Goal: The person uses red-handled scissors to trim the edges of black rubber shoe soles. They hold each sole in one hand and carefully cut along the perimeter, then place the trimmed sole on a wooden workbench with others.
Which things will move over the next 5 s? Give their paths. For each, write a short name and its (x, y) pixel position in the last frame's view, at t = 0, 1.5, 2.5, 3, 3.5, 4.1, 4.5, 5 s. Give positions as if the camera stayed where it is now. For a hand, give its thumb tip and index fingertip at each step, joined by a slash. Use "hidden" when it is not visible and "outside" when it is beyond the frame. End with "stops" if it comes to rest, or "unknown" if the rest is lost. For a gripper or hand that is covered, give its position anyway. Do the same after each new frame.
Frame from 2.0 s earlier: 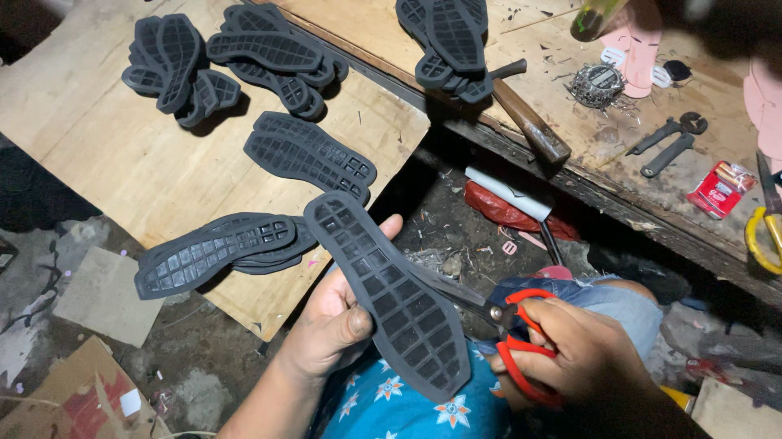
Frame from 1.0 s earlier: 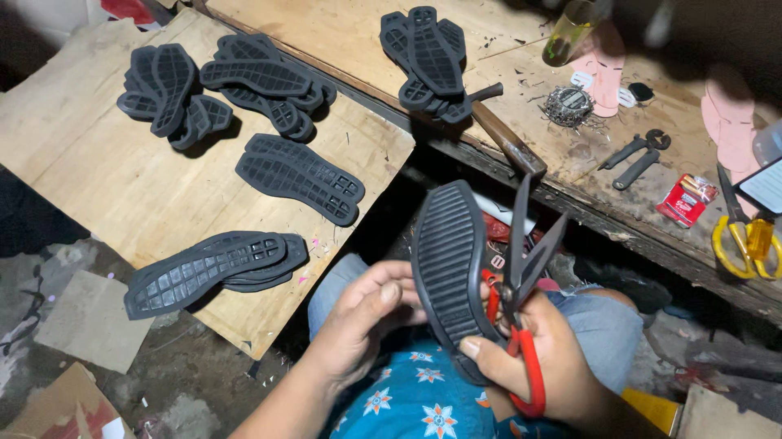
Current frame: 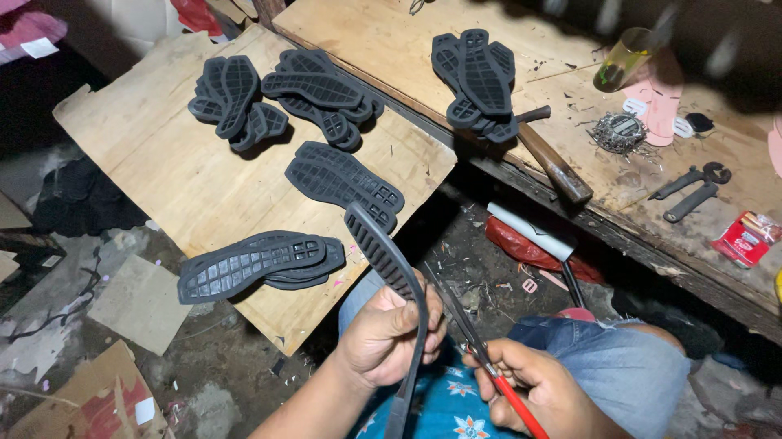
red-handled scissors: (484, 360) (490, 368) (498, 372) (497, 369) (499, 370) (540, 323) (521, 324) (520, 326)
black rubber shoe sole: (409, 305) (363, 238) (350, 254) (356, 260) (367, 261) (460, 323) (447, 307) (446, 311)
left hand: (407, 309)/(419, 298) (393, 280)/(389, 254) (394, 280)/(400, 269) (396, 283)/(402, 267) (402, 286)/(412, 278) (436, 276)/(420, 235) (393, 249)/(456, 236) (392, 276)/(450, 251)
right hand: (494, 415)/(468, 363) (507, 425)/(482, 379) (508, 408)/(491, 379) (507, 404)/(487, 375) (510, 407)/(494, 376) (491, 372)/(487, 314) (485, 372)/(482, 325) (488, 372)/(491, 317)

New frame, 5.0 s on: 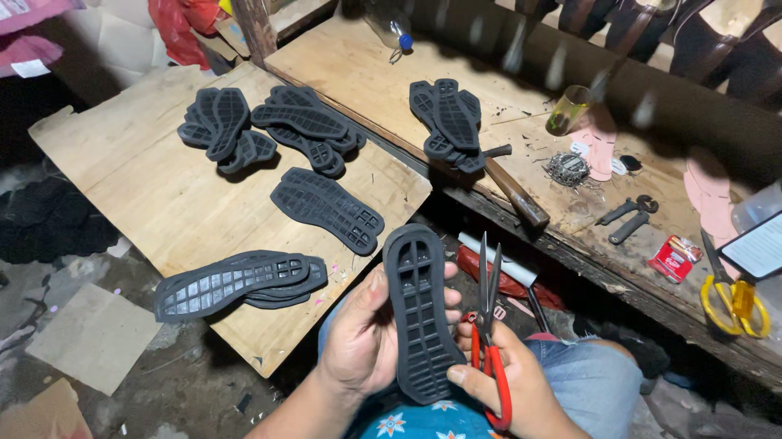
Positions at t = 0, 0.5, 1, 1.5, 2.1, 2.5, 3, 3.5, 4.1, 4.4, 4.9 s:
red-handled scissors: (486, 332) (504, 348) (515, 343) (514, 345) (509, 322) (521, 307) (529, 310) (523, 319) (515, 332) (515, 323) (517, 326)
black rubber shoe sole: (422, 315) (411, 323) (380, 295) (378, 277) (444, 339) (452, 328) (437, 336) (415, 327) (412, 325) (409, 333) (396, 353)
left hand: (376, 276)/(426, 257) (431, 355)/(396, 289) (417, 328)/(405, 298) (412, 301)/(414, 289) (393, 320)/(413, 251) (401, 306)/(435, 243) (394, 297)/(445, 249) (387, 293)/(444, 258) (380, 297)/(443, 262) (384, 291)/(441, 270) (382, 302)/(438, 304)
right hand: (459, 375)/(461, 325) (483, 390)/(489, 334) (496, 394)/(530, 340) (500, 388)/(529, 342) (498, 367)/(529, 312) (528, 349)/(549, 297) (541, 352)/(563, 303) (525, 364)/(549, 313) (514, 387)/(529, 343) (517, 367)/(543, 323) (531, 370)/(551, 318)

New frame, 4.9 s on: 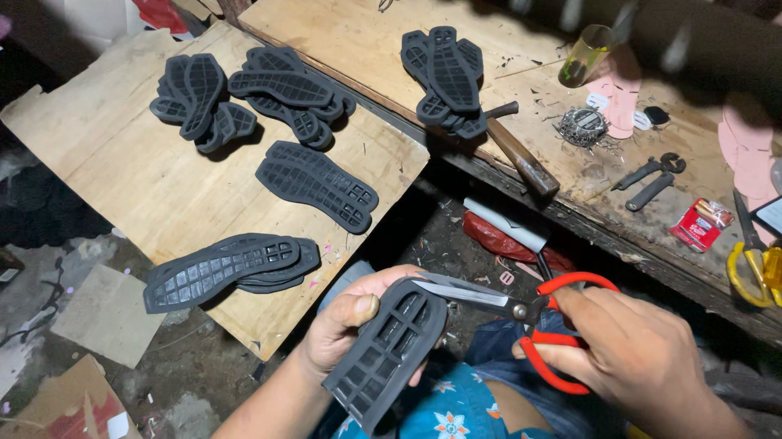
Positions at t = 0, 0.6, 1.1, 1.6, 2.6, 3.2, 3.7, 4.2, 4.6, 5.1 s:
red-handled scissors: (523, 311) (527, 314) (532, 312) (565, 262) (497, 311) (499, 311) (502, 314) (500, 320) (497, 321) (491, 321)
black rubber shoe sole: (385, 354) (384, 362) (386, 366) (491, 237) (295, 298) (321, 297) (330, 287) (345, 278) (352, 277) (360, 281)
left hand: (367, 301)/(433, 294) (371, 304)/(442, 313) (378, 307)/(444, 311) (462, 375)/(425, 305) (377, 306)/(306, 228) (380, 310)/(313, 235) (375, 304)/(322, 225) (379, 302)/(349, 221) (388, 307)/(367, 225) (400, 317)/(380, 232)
right hand: (537, 357)/(560, 303) (544, 358)/(565, 301) (544, 354)/(569, 305) (515, 321)/(514, 279) (499, 358)/(525, 308) (503, 357)/(528, 311) (505, 360)/(533, 315) (509, 364)/(532, 317) (500, 367)/(524, 315) (500, 368)/(520, 315)

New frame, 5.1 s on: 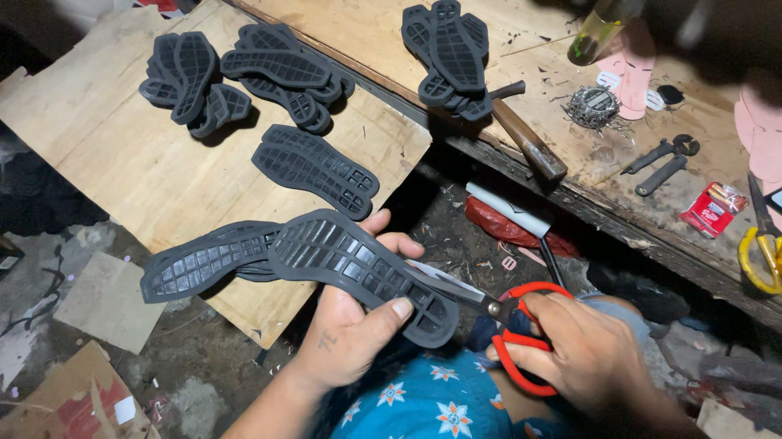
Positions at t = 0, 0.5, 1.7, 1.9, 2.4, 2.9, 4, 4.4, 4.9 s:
red-handled scissors: (496, 309) (510, 306) (502, 318) (495, 318) (498, 314) (523, 306) (487, 331) (479, 342) (483, 345)
black rubber shoe sole: (362, 271) (388, 268) (300, 165) stops
black rubber shoe sole: (214, 256) (214, 256) (215, 257) (216, 256) (303, 223) (401, 272) (365, 246) (370, 247) (364, 249)
left hand: (403, 306)/(382, 218) (424, 298)/(420, 244) (291, 260)/(267, 207) (271, 257)/(258, 217) (229, 226)/(249, 172) (353, 238)/(370, 209) (382, 250)/(377, 204) (380, 250)/(374, 202) (379, 252)/(370, 206)
right hand: (506, 355)/(526, 302) (503, 351)/(524, 314) (495, 347)/(496, 324) (490, 349)/(492, 322) (487, 339)/(489, 311) (512, 341)/(508, 308) (509, 384)/(469, 338) (504, 392)/(467, 357) (488, 390)/(471, 354)

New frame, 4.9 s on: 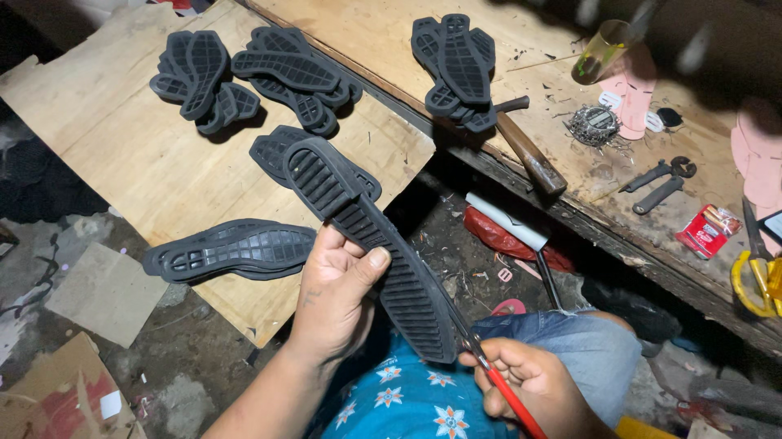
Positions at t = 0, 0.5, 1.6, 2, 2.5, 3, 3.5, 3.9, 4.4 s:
red-handled scissors: (478, 352) (477, 349) (479, 349) (477, 347) (473, 351) (473, 351) (473, 350) (474, 336) (476, 345)
black rubber shoe sole: (373, 248) (379, 250) (408, 280) (413, 283) (408, 289) (413, 302) (419, 308) (415, 292) (381, 255)
left hand: (382, 254)/(376, 209) (391, 263)/(386, 218) (415, 286)/(421, 253) (399, 270)/(414, 250) (401, 271)/(412, 254) (408, 279)/(422, 259) (415, 288)/(432, 268) (410, 277)/(422, 243) (391, 262)/(384, 221)
right hand: (481, 397)/(465, 361) (482, 379)/(468, 360) (480, 396)/(465, 359) (486, 387)/(465, 354) (477, 390)/(460, 357) (478, 388)/(462, 356) (476, 382)/(461, 355) (469, 375)/(458, 350) (466, 387)/(465, 341)

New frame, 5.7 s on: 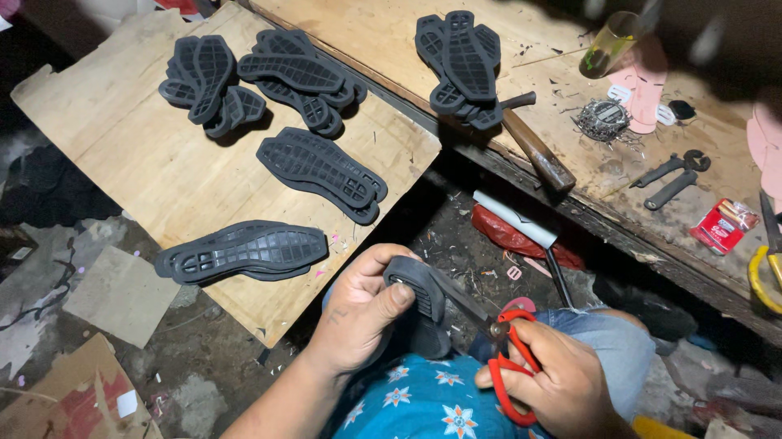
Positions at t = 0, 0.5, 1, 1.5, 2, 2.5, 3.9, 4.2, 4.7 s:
red-handled scissors: (499, 330) (503, 336) (515, 338) (522, 344) (536, 346) (541, 350) (480, 333) (486, 316) (487, 315)
black rubber shoe sole: (415, 305) (409, 303) (407, 301) (404, 303) (399, 300) (400, 304) (411, 305) (407, 291) (413, 291)
left hand: (407, 289)/(416, 266) (410, 305)/(421, 268) (415, 308)/(426, 271) (417, 320)/(433, 280) (420, 331)/(434, 250) (426, 340)/(448, 256) (345, 254)/(406, 232) (345, 256)/(396, 234) (352, 260)/(399, 237)
right hand: (483, 381)/(505, 338) (490, 387)/(517, 345) (513, 393)/(544, 351) (528, 399)/(560, 365) (547, 405)/(561, 342) (560, 409)/(586, 361) (473, 380)/(504, 327) (477, 366)/(511, 320) (483, 361)/(510, 321)

